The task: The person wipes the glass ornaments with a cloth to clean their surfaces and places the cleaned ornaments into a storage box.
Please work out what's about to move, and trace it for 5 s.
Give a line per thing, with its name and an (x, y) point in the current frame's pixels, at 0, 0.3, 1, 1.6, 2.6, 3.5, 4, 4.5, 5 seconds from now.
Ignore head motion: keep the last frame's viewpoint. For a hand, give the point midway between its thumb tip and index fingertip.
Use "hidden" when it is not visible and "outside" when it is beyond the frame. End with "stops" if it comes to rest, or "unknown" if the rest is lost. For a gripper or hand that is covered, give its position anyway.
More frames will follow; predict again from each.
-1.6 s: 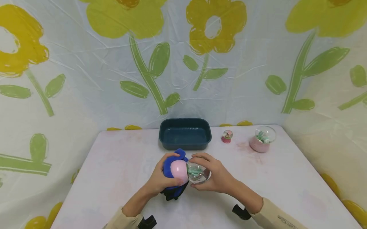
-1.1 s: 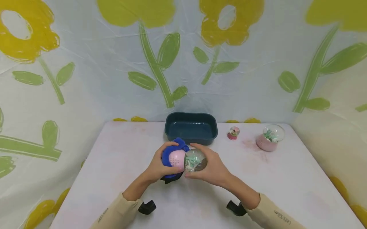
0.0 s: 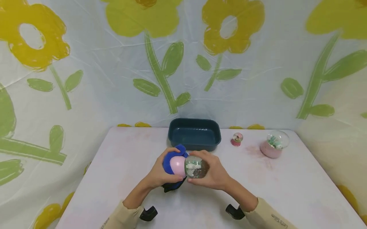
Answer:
left hand: (187, 163) (186, 162) (184, 160) (183, 159) (181, 166) (188, 168) (191, 166) (186, 163) (186, 164)

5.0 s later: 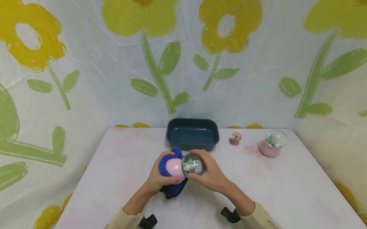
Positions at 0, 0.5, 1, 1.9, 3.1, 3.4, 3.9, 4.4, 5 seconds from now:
large snow globe with pale pink base: (185, 166) (190, 166) (191, 163) (188, 167) (187, 129) (182, 122) (179, 117) (177, 120) (177, 123)
right hand: (194, 163) (198, 159) (200, 160) (197, 164) (195, 120) (188, 113) (184, 108) (181, 113) (182, 116)

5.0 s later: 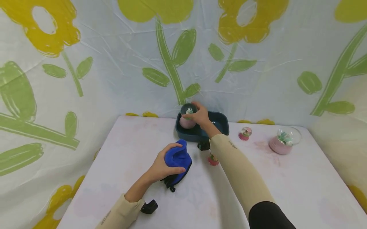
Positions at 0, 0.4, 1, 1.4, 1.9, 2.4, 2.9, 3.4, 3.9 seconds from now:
blue cleaning cloth with black trim: (177, 163) (177, 164) (176, 164) (177, 164) (174, 164) (172, 163) (173, 163) (179, 161) (183, 154)
small snow globe with bright pink base: (213, 159) (213, 159) (213, 159) (213, 159) (213, 159) (215, 158) (214, 157) (217, 152) (210, 149)
left hand: (189, 157) (189, 157) (188, 157) (187, 157) (185, 155) (182, 155) (183, 155) (191, 153) (195, 147)
right hand: (193, 109) (193, 111) (197, 112) (216, 129) (227, 155) (218, 160) (220, 161) (220, 154) (215, 151)

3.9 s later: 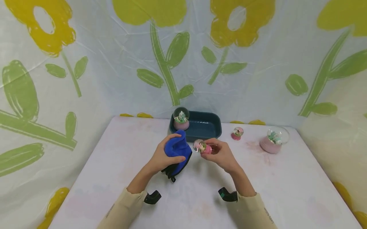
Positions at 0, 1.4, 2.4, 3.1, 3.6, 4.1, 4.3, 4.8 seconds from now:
blue cleaning cloth with black trim: (177, 153) (181, 161) (181, 161) (182, 162) (185, 163) (184, 163) stops
small snow globe with bright pink base: (202, 148) (185, 152) (185, 153) (188, 154) (191, 154) (190, 154) (188, 153) (186, 152)
left hand: (188, 147) (192, 149) (190, 149) (191, 153) (195, 153) (194, 153) stops
right hand: (208, 150) (194, 154) (194, 156) (194, 156) (198, 154) (197, 157) (196, 156) (194, 156)

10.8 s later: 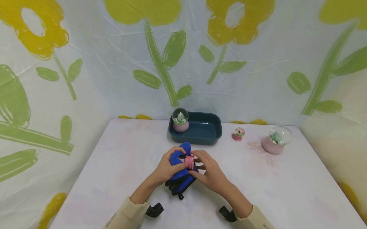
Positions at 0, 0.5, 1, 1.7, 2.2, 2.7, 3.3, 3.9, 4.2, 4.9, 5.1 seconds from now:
blue cleaning cloth with black trim: (180, 169) (178, 169) (177, 170) (178, 167) (176, 165) (174, 162) (174, 164) (177, 166) (179, 170) stops
small snow globe with bright pink base: (187, 161) (184, 161) (184, 161) (189, 165) (189, 169) (189, 162) (187, 160) (185, 162) stops
left hand: (191, 157) (190, 158) (190, 159) (191, 158) (189, 154) (185, 152) (184, 150) (189, 155) (189, 157) stops

